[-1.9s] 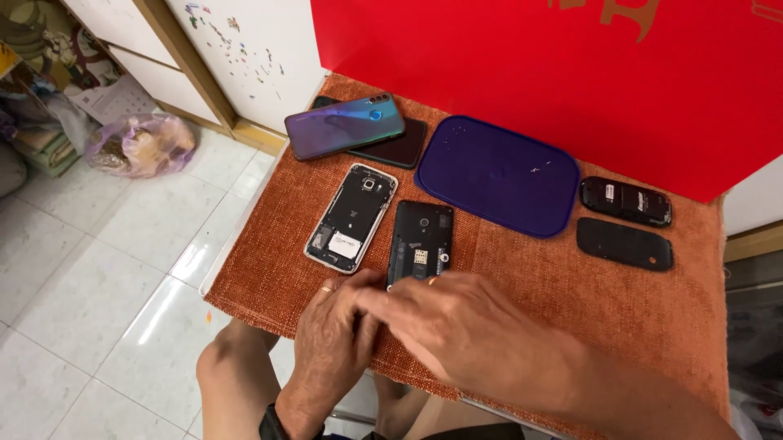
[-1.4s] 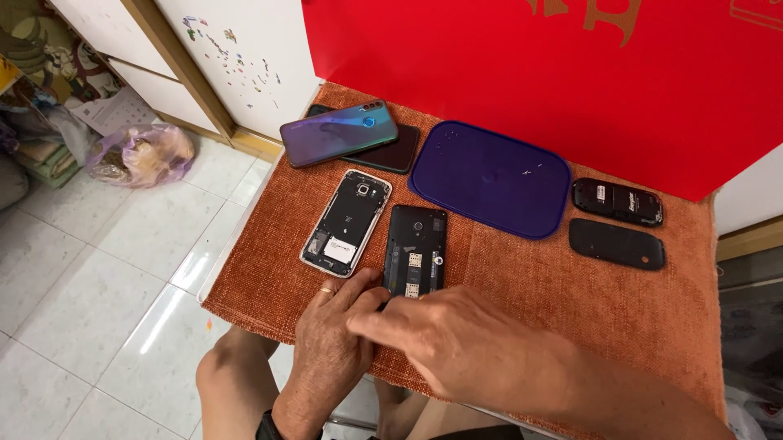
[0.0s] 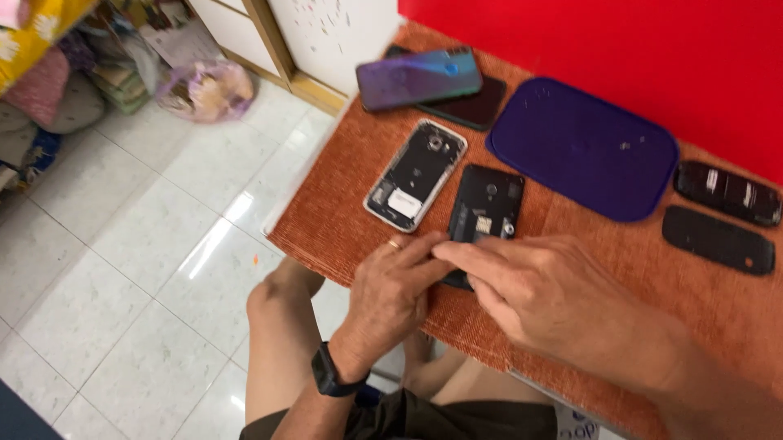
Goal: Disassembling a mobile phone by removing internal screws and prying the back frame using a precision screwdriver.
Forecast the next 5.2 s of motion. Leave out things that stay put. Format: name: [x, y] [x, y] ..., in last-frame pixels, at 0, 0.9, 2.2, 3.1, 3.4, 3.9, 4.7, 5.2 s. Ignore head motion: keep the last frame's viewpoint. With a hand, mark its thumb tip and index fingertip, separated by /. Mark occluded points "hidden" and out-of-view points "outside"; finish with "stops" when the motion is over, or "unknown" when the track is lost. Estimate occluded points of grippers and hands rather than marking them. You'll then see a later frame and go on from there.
left hand: [427, 263]/[455, 256] [429, 268]/[455, 256] [431, 269]/[440, 266] [444, 270]/[453, 268] [436, 264]/[451, 267] [434, 264]/[456, 261] [437, 265]/[452, 267] [448, 266]/[453, 268]
right hand: [483, 283]/[448, 257] [464, 271]/[448, 242] [461, 277]/[448, 270] [479, 320]/[428, 282] [483, 298]/[434, 261] [473, 291]/[439, 257] [476, 292]/[437, 260] [471, 298]/[433, 273]

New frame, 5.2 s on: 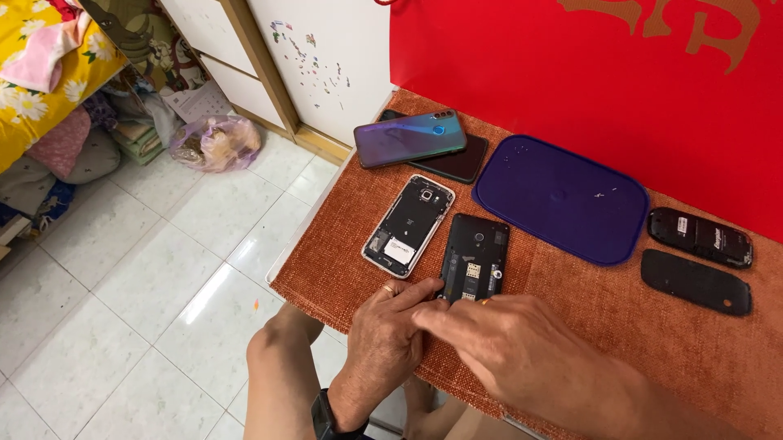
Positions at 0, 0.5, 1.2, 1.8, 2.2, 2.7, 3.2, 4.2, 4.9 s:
left hand: [439, 311]/[445, 313] [437, 310]/[446, 312] [426, 309]/[447, 306] [426, 308]/[445, 301] [422, 314]/[443, 303] [433, 317]/[437, 312] [428, 309]/[438, 309] stops
right hand: [459, 341]/[422, 318] [466, 344]/[421, 314] [456, 321]/[430, 292] [458, 327]/[426, 301] [456, 316]/[446, 302] [459, 341]/[427, 326] [453, 321]/[439, 312] [455, 318]/[436, 291] [462, 321]/[432, 295]

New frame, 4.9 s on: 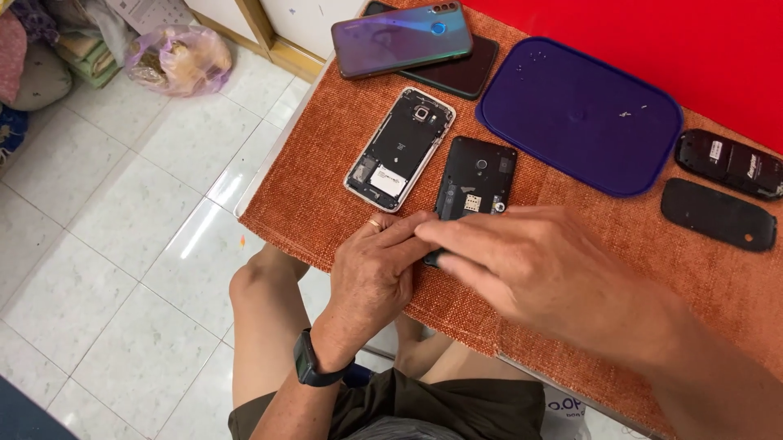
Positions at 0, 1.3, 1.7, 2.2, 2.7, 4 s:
left hand: [416, 246]/[441, 235] [422, 244]/[435, 245] [421, 246]/[441, 242] [423, 248]/[446, 245] [423, 248]/[441, 245] [435, 253]/[439, 249]
right hand: [458, 261]/[425, 232] [464, 279]/[418, 249] [447, 259]/[430, 243] [458, 268]/[411, 225] [453, 269]/[423, 244] [457, 305]/[398, 265]

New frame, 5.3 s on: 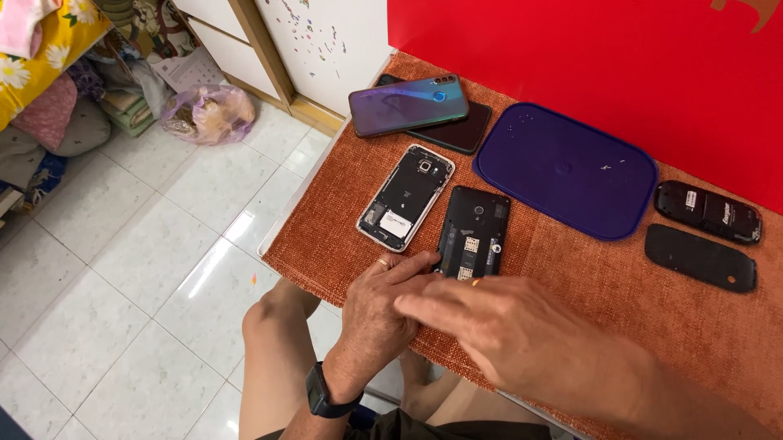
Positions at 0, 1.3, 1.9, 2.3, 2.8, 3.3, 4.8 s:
right hand: [460, 328]/[405, 296] [456, 329]/[405, 297] [456, 316]/[418, 289] [459, 325]/[410, 295] [453, 306]/[427, 279] [452, 323]/[408, 292] [460, 320]/[417, 285]

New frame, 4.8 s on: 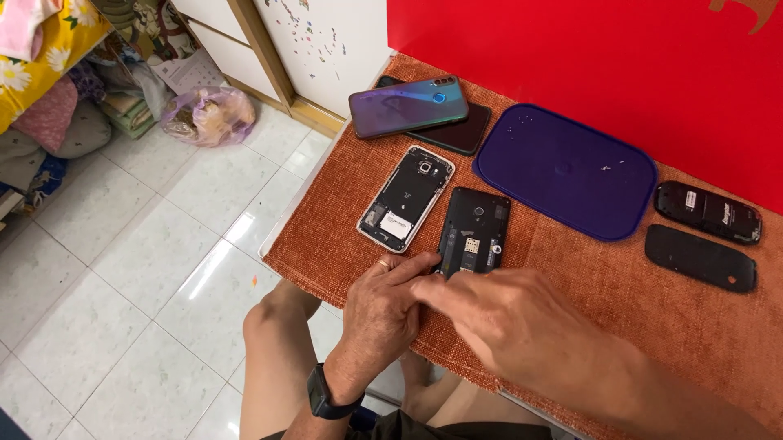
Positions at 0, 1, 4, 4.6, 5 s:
left hand: [428, 285]/[440, 284] [416, 285]/[444, 272] [432, 290]/[430, 270] [436, 301]/[432, 275] [439, 302]/[435, 278]
right hand: [459, 320]/[416, 286] [466, 306]/[421, 267] unknown

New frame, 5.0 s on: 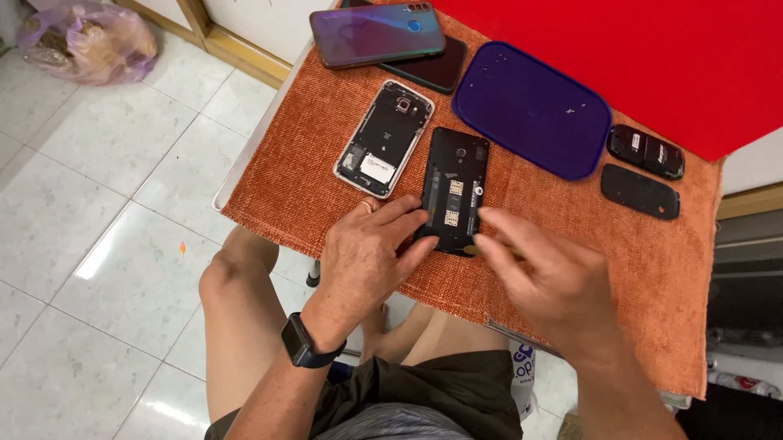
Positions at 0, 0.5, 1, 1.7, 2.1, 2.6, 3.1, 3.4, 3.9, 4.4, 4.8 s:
small tool with a tan handle and dark tip: [502, 254] [481, 242] hidden hidden hidden hidden hidden hidden hidden hidden hidden
left hand: [428, 242]/[423, 217] [430, 242]/[426, 217] [433, 233]/[427, 213] [430, 236]/[423, 217] [425, 241]/[431, 203] [425, 232]/[439, 201] [431, 240]/[433, 227] [432, 239]/[433, 228] [433, 236]/[442, 223] [436, 239]/[437, 224] [434, 238]/[435, 227]
right hand: [489, 237]/[490, 213] [487, 245]/[458, 207] [475, 241]/[456, 222] [483, 249]/[463, 237] [490, 253]/[443, 233] [478, 247]/[459, 222] [485, 260]/[434, 243] [490, 255]/[440, 246] [475, 247]/[444, 227] [486, 263]/[435, 245] [476, 260]/[449, 239]

